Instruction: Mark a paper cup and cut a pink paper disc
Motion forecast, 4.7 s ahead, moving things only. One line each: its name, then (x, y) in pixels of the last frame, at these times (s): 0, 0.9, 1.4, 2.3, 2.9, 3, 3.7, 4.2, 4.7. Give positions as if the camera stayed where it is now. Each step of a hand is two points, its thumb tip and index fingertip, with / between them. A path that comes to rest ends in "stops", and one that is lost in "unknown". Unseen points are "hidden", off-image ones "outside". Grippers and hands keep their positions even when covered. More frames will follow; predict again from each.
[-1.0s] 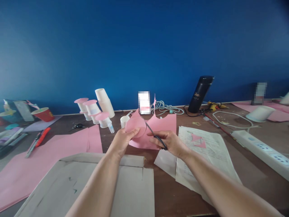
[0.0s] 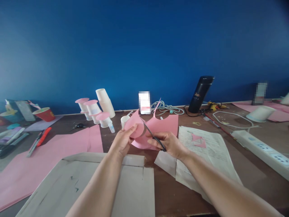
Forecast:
pink paper sheet with scalloped edge: (159, 129) (156, 130) (155, 130) (145, 133) stops
jagged pink paper scrap: (158, 105) (154, 106) (159, 107) (155, 108) (155, 109) (155, 109) (156, 111) (150, 108) (152, 109)

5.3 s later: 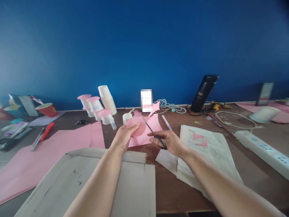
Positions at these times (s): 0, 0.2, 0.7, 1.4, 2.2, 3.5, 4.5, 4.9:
jagged pink paper scrap: (155, 107) (156, 107) (156, 108) (156, 108) (145, 107) (138, 108) (138, 115) (138, 115)

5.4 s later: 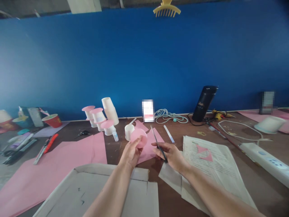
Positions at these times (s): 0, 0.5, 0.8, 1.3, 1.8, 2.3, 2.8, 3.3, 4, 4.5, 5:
black-handled scissors: (158, 146) (154, 148) stops
right hand: (153, 149)/(151, 145) (151, 152)/(147, 148) (150, 152)/(146, 147) (149, 151)/(147, 148) stops

